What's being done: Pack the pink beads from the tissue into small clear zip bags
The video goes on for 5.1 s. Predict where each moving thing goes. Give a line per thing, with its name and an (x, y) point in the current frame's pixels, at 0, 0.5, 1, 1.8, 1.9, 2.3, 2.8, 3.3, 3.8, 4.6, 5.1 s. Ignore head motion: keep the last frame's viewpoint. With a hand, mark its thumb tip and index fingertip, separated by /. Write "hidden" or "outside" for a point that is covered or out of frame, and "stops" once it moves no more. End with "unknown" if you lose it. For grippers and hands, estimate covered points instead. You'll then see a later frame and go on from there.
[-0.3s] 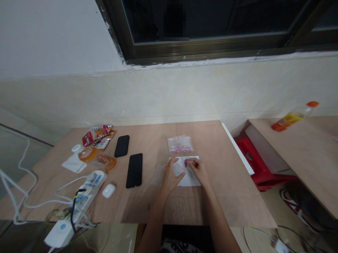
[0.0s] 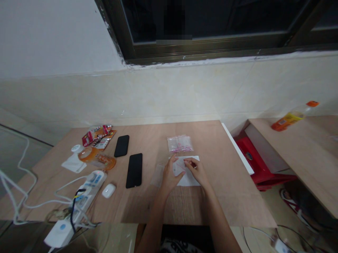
small clear zip bag: (178, 168) (165, 167) (163, 170) (176, 167) (176, 167) (169, 166) (168, 166) (177, 169) (178, 168) (175, 168) (180, 169)
left hand: (183, 173)/(175, 155) (162, 161)/(155, 151) (154, 164)/(155, 152) (181, 169)/(174, 156) (181, 169)/(174, 156) (174, 164)/(162, 152) (172, 163)/(160, 153) (182, 170)/(174, 156) (183, 170)/(176, 156) (182, 168)/(172, 155) (183, 169)/(178, 156)
right hand: (185, 162)/(183, 162) (187, 165)/(186, 164) (187, 164)/(187, 164) (183, 163)/(182, 163) (186, 162)/(184, 162) (187, 166)/(187, 165) (185, 167)/(187, 168) (188, 162)/(188, 163) (186, 161)/(184, 162) (187, 161)/(187, 162) (184, 168)/(184, 167)

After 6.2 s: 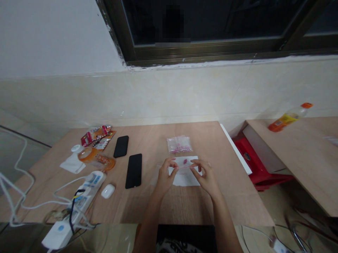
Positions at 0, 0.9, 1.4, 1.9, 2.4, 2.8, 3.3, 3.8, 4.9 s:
small clear zip bag: (183, 169) (182, 174) (183, 173) (184, 166) (172, 143) (175, 144) (178, 144) stops
small clear zip bag: (160, 174) (160, 174) (160, 174) (160, 174) (160, 174) (160, 174) (160, 174) (165, 170) (177, 167)
small tweezers: (199, 168) (195, 170) (195, 169) (197, 164) (204, 166) (204, 167) (203, 167) (203, 168) (189, 165)
left hand: (177, 167)/(175, 159) (182, 170)/(181, 164) (184, 169)/(183, 165) (177, 162)/(174, 156) (166, 139)/(165, 135) (169, 140)/(166, 133) (161, 168)/(153, 162) (166, 172)/(160, 160) (178, 173)/(176, 161)
right hand: (191, 167)/(190, 162) (187, 170)/(186, 166) (187, 170)/(187, 165) (192, 164)/(194, 156) (201, 163)/(201, 162) (199, 163)/(199, 162) (199, 164)/(198, 163) (198, 164)/(197, 164) (185, 166)/(184, 165)

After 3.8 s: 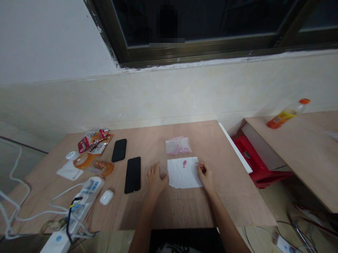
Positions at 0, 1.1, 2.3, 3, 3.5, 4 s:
small clear zip bag: (163, 176) (175, 173) (179, 170) stops
small tweezers: (203, 169) (189, 166) (191, 162) (192, 161) (190, 167) (188, 169)
left hand: (166, 175)/(159, 163) (177, 175)/(175, 163) (184, 177)/(179, 162) stops
right hand: (198, 166)/(197, 165) (185, 167)/(184, 166) (189, 162)/(185, 161) (187, 162)/(186, 162) (184, 168)/(183, 168) (182, 170)/(181, 171)

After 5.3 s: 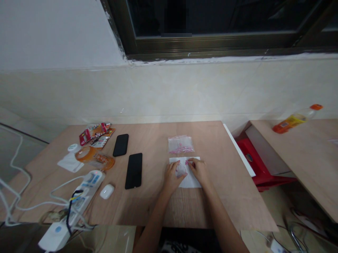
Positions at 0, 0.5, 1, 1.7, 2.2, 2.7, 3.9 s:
small tweezers: (192, 164) (193, 164) (190, 170) (192, 166) stops
right hand: (189, 163)/(188, 161) (188, 162)/(188, 163) (183, 169)/(182, 170) (187, 165)/(187, 165) (187, 167)/(187, 167) (185, 166)/(185, 167) (188, 164)/(188, 165)

